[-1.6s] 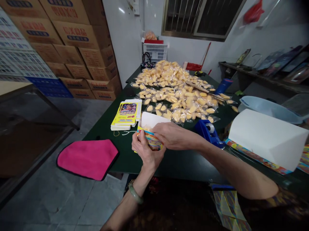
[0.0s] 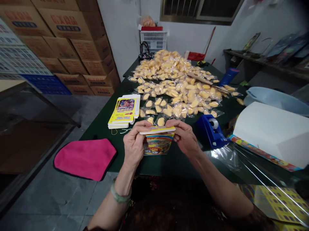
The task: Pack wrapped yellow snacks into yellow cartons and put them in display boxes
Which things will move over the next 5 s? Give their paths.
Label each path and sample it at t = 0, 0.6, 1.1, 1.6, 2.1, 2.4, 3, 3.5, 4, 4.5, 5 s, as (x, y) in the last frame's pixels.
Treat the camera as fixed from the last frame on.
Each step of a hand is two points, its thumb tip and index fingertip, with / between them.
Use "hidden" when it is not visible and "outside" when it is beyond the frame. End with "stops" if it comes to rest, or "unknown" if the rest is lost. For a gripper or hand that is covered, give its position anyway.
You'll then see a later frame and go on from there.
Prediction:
yellow cartoon-printed carton: (157, 141) (157, 142) (157, 144) (157, 143) (159, 142) (155, 137) (160, 136) (159, 136) (163, 136) stops
left hand: (147, 131)/(150, 133) (154, 135)/(154, 131) (154, 133)/(154, 136) (148, 138)/(156, 133) (155, 142)/(155, 135) (157, 135)/(156, 130) (163, 136)/(163, 133) (162, 135)/(161, 130) (163, 136)/(161, 134) (164, 139)/(161, 137) (163, 140)/(164, 136)
right hand: (171, 129)/(169, 129) (169, 134)/(167, 131) (170, 135)/(167, 135) (170, 136)/(167, 135) (169, 141)/(166, 136) (211, 132)/(210, 129) (222, 135)/(224, 136) (225, 140)/(227, 147) (221, 153)/(222, 157) (170, 138)/(172, 147) (164, 134)/(171, 147)

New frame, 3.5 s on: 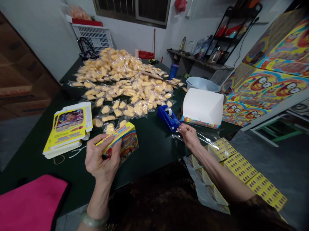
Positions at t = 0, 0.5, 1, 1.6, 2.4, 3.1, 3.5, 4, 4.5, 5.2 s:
yellow cartoon-printed carton: (122, 142) (125, 142) (122, 141) (122, 142) (117, 146) (158, 127) (198, 109) stops
yellow cartoon-printed carton: (68, 125) (68, 125) (68, 125) (68, 125) (68, 125) (68, 125) (68, 125) (63, 127) (99, 133) (132, 145)
left hand: (119, 142)/(115, 138) (120, 144)/(116, 142) (121, 146)/(116, 146) (120, 148)/(117, 144) (102, 138)/(100, 133) (120, 138)/(121, 132) (94, 124)/(71, 120) (80, 128)/(60, 123) (113, 153)/(107, 132) (136, 186)/(132, 137)
right hand: (178, 124)/(182, 129) (178, 136)/(179, 139) (121, 144)/(129, 151) (116, 141)/(129, 151) (130, 147)/(137, 146) unknown

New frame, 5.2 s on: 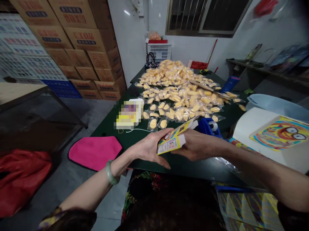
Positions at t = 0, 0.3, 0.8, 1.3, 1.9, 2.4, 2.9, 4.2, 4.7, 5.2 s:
yellow cartoon-printed carton: (175, 138) (181, 139) (171, 137) (170, 139) (163, 142) (164, 143) (163, 146) (164, 140) stops
left hand: (171, 171)/(176, 132) (178, 159)/(175, 144) (171, 148)/(169, 141) (168, 152)/(151, 132) (153, 137)/(147, 131) (158, 136)/(157, 135) (157, 140)/(159, 136) (162, 139)/(159, 133) stops
right hand: (173, 152)/(167, 155) (175, 150)/(173, 156) (190, 138)/(195, 127) (182, 139)/(182, 130) (178, 135)/(176, 133) (179, 138)/(172, 135) (176, 140)/(173, 135) (221, 136)/(223, 139) (228, 135)/(230, 142) (221, 148)/(222, 153)

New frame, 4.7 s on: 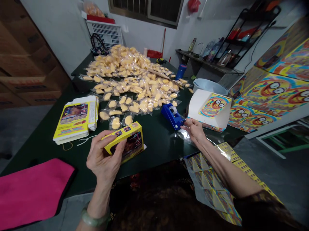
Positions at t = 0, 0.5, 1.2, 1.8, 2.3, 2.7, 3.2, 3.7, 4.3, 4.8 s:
yellow cartoon-printed carton: (127, 142) (127, 142) (127, 144) (125, 145) (123, 153) (95, 159) (88, 155) (114, 134) (123, 138) (100, 141)
bunch of wrapped yellow snacks: hidden hidden hidden hidden hidden (112, 117) (121, 117) (147, 112) (132, 117) (105, 122)
left hand: (124, 141)/(117, 137) (124, 141)/(117, 140) (130, 147)/(124, 148) (112, 138)/(113, 129) (112, 149)/(94, 135) (114, 164)/(74, 151) (106, 162)/(67, 147) (124, 141)/(112, 123) (135, 146)/(123, 127) (117, 143)/(96, 129)
right hand: (185, 118)/(187, 123) (182, 130)/(184, 133) (129, 144)/(136, 154) (141, 158)/(141, 147) (143, 147)/(137, 147) (105, 118)/(115, 110) (119, 113)/(118, 112) (142, 110)/(146, 116) (130, 100)/(132, 106) (107, 126)/(104, 108)

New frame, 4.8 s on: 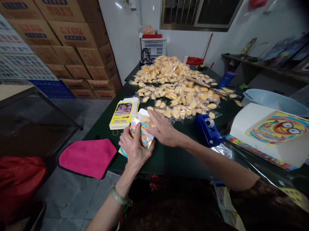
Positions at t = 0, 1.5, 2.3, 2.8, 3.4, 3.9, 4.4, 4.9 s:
yellow cartoon-printed carton: (139, 133) (134, 137) (150, 128) (155, 129) (148, 127) (157, 130) (153, 134) (136, 133)
bunch of wrapped yellow snacks: (147, 120) (141, 125) hidden hidden hidden hidden hidden hidden
wrapped yellow snack: hidden (158, 124) (180, 115) (174, 110) hidden hidden hidden hidden
wrapped yellow snack: hidden (164, 129) (192, 127) (176, 169) (176, 169) (188, 154) hidden hidden
wrapped yellow snack: hidden hidden (149, 127) (167, 199) hidden hidden hidden hidden
left hand: (150, 139)/(138, 123) (143, 145)/(130, 128) (160, 137)/(136, 122) (164, 137)/(146, 121) (160, 135)/(140, 119) (163, 138)/(153, 122) (163, 141)/(150, 125) (146, 138)/(124, 125)
right hand: (148, 123)/(147, 108) (161, 123)/(162, 124) (190, 116)/(194, 111) (181, 102)/(190, 100) (170, 129)/(163, 124) (188, 145)/(193, 152) (153, 129)/(155, 132) (150, 109)/(151, 106)

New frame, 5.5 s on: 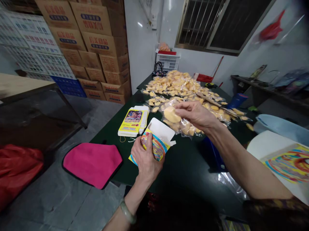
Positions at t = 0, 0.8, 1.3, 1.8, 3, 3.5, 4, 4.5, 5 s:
yellow cartoon-printed carton: (154, 144) (163, 148) (163, 146) (163, 147) (169, 151) (170, 154) (170, 152) (171, 148) (171, 147)
left hand: (160, 151)/(150, 133) (176, 152)/(152, 138) (157, 136)/(148, 133) (153, 137)/(154, 138) (161, 140)/(163, 137) (162, 144)/(166, 143) (164, 154)/(167, 148) (166, 146)/(163, 138) (168, 145)/(164, 139)
right hand: (172, 112)/(171, 114) (158, 133)/(155, 135) (175, 146)/(169, 137) (168, 151)/(166, 147) (183, 142)/(177, 141) (183, 146)/(177, 145) (181, 155)/(179, 148) (204, 151)/(204, 141) (231, 157)/(233, 160)

